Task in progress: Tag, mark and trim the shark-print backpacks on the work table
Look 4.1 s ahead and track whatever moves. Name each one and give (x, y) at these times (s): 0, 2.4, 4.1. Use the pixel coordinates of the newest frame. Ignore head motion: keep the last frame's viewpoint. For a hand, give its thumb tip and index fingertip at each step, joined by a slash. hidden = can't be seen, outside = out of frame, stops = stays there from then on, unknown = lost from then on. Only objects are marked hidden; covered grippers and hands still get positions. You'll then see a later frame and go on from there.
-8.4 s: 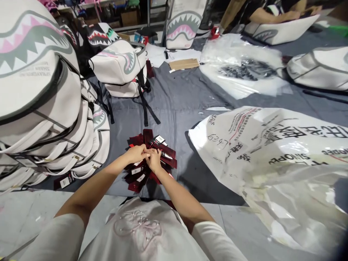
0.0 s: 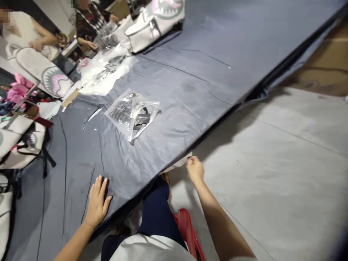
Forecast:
large white printed plastic bag: (178, 162) hidden (173, 173)
white shark-print backpack with black back: hidden outside (35, 248)
left hand: (109, 194)/(106, 180) outside (68, 244)/(69, 219)
right hand: (188, 154)/(187, 158) (57, 201)/(55, 199) unknown

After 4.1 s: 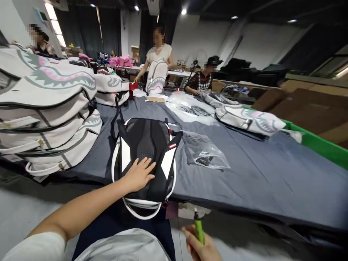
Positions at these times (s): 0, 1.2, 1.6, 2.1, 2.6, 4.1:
green marker pen: hidden (185, 172) (174, 172) (194, 167) (179, 169) (178, 164)
white shark-print backpack with black back: (146, 159) (149, 176) (140, 179) (145, 166) (141, 159) (138, 156)
left hand: (153, 175)/(155, 163) (175, 170)/(170, 163) (168, 150)/(159, 146) (163, 170)/(163, 163) (163, 167)/(161, 165) (161, 166)/(161, 164)

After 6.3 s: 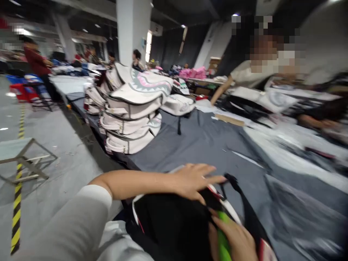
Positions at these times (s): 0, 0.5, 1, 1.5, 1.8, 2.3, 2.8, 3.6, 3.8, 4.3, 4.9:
green marker pen: hidden (233, 247) (242, 237) (233, 227) (229, 224) (227, 221) (228, 223) (227, 224) (227, 223) (216, 216) (207, 208)
white shark-print backpack with black back: (190, 217) (206, 246) (202, 238) (200, 227) (198, 225) (196, 221) (197, 222) (199, 225) (202, 229) (208, 238) (211, 237)
left hand: (209, 198)/(224, 176) (203, 211)/(238, 188) (209, 204)/(233, 186) (211, 202)/(230, 183) (211, 201)/(228, 183) (211, 201)/(228, 184) (210, 200)/(227, 185) (210, 199)/(224, 183) (202, 199)/(225, 184) (190, 192)/(221, 180) (188, 186)/(215, 176)

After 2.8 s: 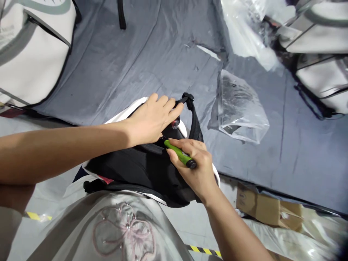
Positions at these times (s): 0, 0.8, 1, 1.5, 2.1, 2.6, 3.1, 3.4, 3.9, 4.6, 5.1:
green marker pen: (179, 153) (178, 154) (178, 153) (168, 153) (158, 148) (156, 146) (160, 147) (159, 148) (157, 146) (164, 144) (237, 126)
white shark-print backpack with black back: (150, 159) (151, 162) (152, 163) (154, 163) (156, 162) (154, 163) (154, 163) (152, 161) (151, 160) (137, 156) (142, 156)
left hand: (164, 130)/(184, 103) (163, 130)/(181, 103) (155, 134)/(182, 104) (140, 132)/(177, 101) (136, 126)/(169, 97) (138, 124)/(167, 97) (137, 123)/(167, 99) (138, 124)/(167, 99) (137, 123)/(167, 99) (138, 122)/(163, 97) (137, 121)/(162, 98)
right hand: (169, 149)/(167, 143) (167, 148)/(166, 142) (168, 149)/(167, 144) (158, 149)/(156, 143) (151, 147)/(151, 139) (148, 144)/(148, 137) (151, 146)/(150, 139) (150, 145)/(147, 137) (150, 144)/(149, 137) (157, 144)/(156, 140) (238, 126)/(236, 128)

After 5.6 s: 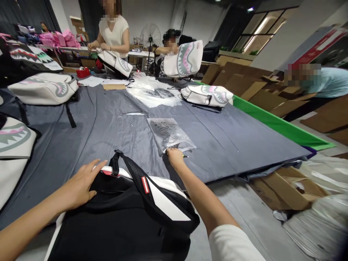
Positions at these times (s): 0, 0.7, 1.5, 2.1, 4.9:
green marker pen: (169, 156) (147, 190) (108, 229) (118, 196) hidden
white shark-print backpack with black back: (122, 216) (120, 233) (120, 233) (123, 228) (118, 115)
small dark card: (167, 151) (125, 192) (86, 219) (104, 192) hidden
left hand: (93, 188)/(106, 161) (117, 197)/(120, 199) (91, 215)/(89, 217) (80, 217)/(63, 196) (106, 125)/(106, 120)
right hand: (170, 152)/(169, 152) (128, 195)/(126, 189) (100, 213)/(88, 221) (120, 189)/(110, 193) unknown

